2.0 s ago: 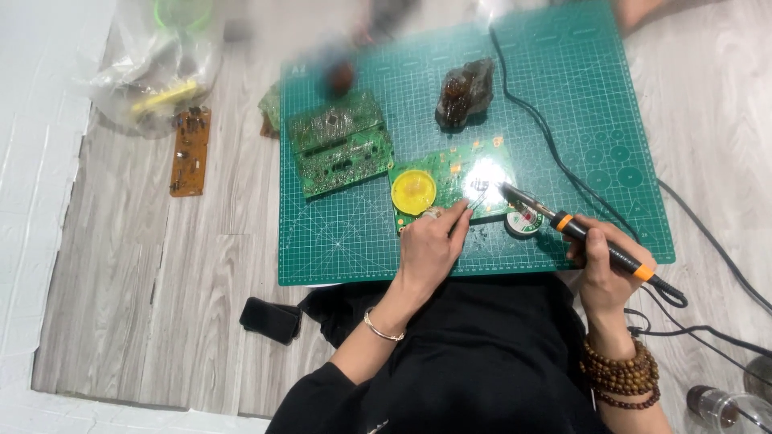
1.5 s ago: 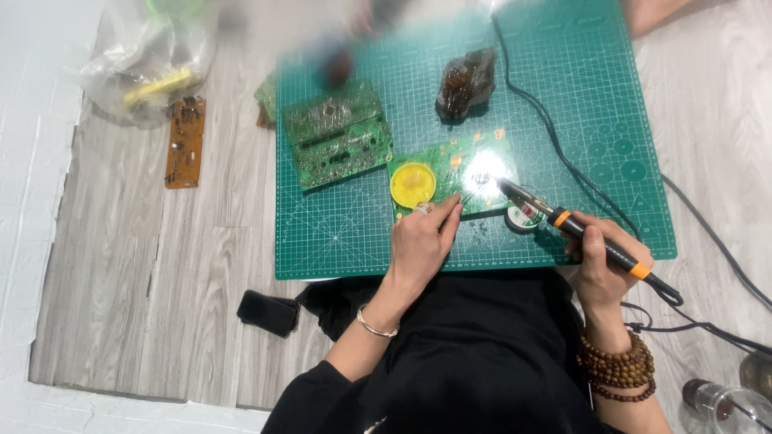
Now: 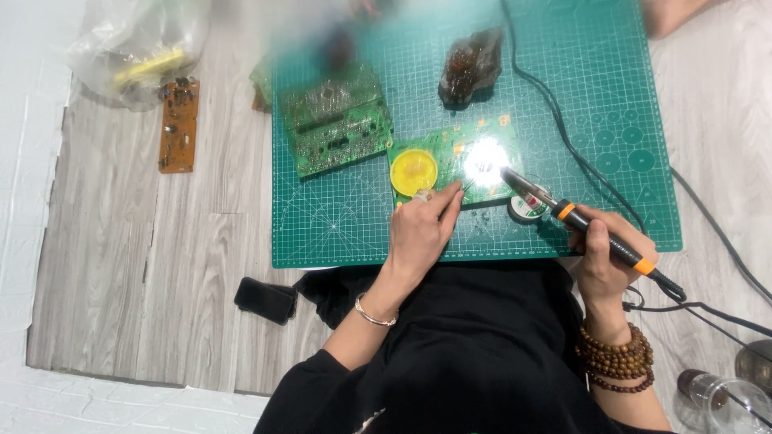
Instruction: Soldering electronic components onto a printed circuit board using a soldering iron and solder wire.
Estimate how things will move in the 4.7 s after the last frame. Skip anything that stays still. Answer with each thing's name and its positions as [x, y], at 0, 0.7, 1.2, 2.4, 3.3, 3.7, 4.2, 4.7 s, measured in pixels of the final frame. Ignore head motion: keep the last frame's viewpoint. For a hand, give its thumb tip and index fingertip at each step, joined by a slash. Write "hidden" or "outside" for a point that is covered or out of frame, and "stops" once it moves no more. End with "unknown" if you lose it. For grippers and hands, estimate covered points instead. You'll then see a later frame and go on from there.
thin black tweezers: [462, 188] [463, 187] [456, 190] [451, 187] [455, 176] [453, 174] [458, 177] [453, 183]
right hand: [593, 220]/[578, 208] [589, 225]/[574, 212] [589, 227]/[578, 212] [592, 233]/[579, 218] [600, 227]/[580, 216] [609, 232]/[586, 221] [600, 226]/[581, 217] [586, 227]/[576, 213]

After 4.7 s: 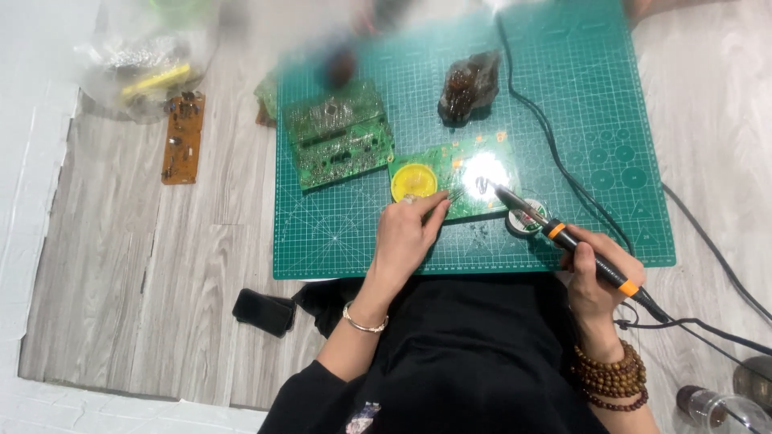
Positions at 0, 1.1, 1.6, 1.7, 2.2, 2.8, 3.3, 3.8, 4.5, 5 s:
black and orange soldering iron: [566, 237] [566, 242] [567, 241] [568, 240] [571, 240] [577, 236] [574, 237] [575, 238] [584, 207] [580, 202]
thin black tweezers: [450, 198] [466, 198] [464, 196] [466, 197] [468, 199] [464, 197] [459, 199] [451, 194] [459, 219] [460, 217]
left hand: [445, 204]/[444, 193] [457, 205]/[459, 191] [456, 203]/[458, 189] [460, 205]/[460, 191] [462, 207]/[463, 193] [458, 207]/[460, 191] [455, 208]/[455, 192] [449, 201]/[446, 189] [455, 225]/[454, 215] [455, 224]/[455, 212]
right hand: [579, 242]/[570, 229] [585, 246]/[571, 233] [588, 244]/[570, 233] [589, 244]/[571, 231] [593, 243]/[575, 232] [603, 243]/[580, 229] [596, 242]/[577, 227] [600, 241]/[578, 229] [608, 205]/[594, 202] [605, 195]/[588, 195]

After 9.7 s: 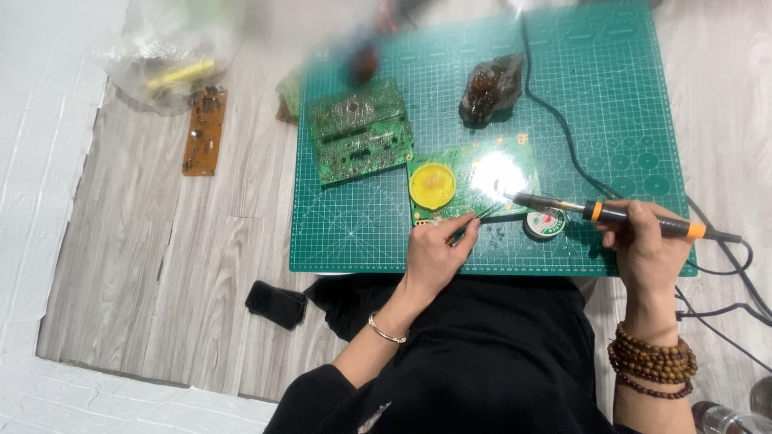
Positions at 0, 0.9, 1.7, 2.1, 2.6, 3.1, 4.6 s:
right hand: [636, 202]/[614, 209] [631, 201]/[612, 207] [632, 202]/[614, 204] [624, 200]/[606, 205] [629, 198]/[610, 199] [627, 194]/[608, 198] [623, 191]/[607, 194]

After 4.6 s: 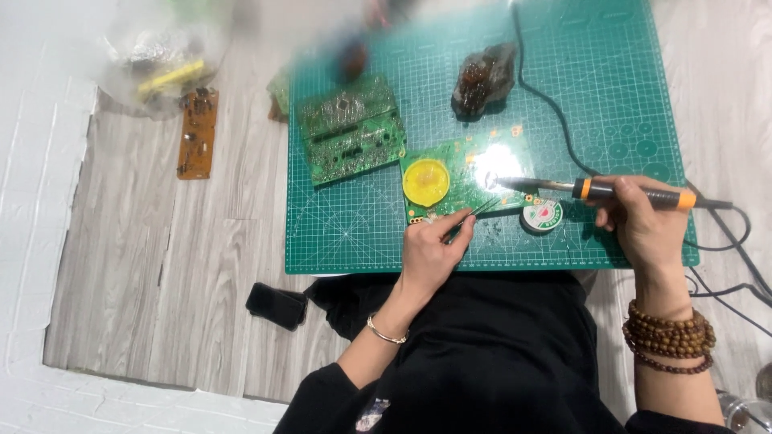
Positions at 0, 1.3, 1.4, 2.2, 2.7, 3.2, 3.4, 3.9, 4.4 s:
right hand: [620, 179]/[604, 183] [623, 182]/[606, 183] [623, 183]/[606, 184] [631, 180]/[607, 187] [636, 178]/[611, 187] [623, 178]/[601, 183] [621, 179]/[600, 183] [631, 177]/[609, 184] [629, 177]/[607, 183]

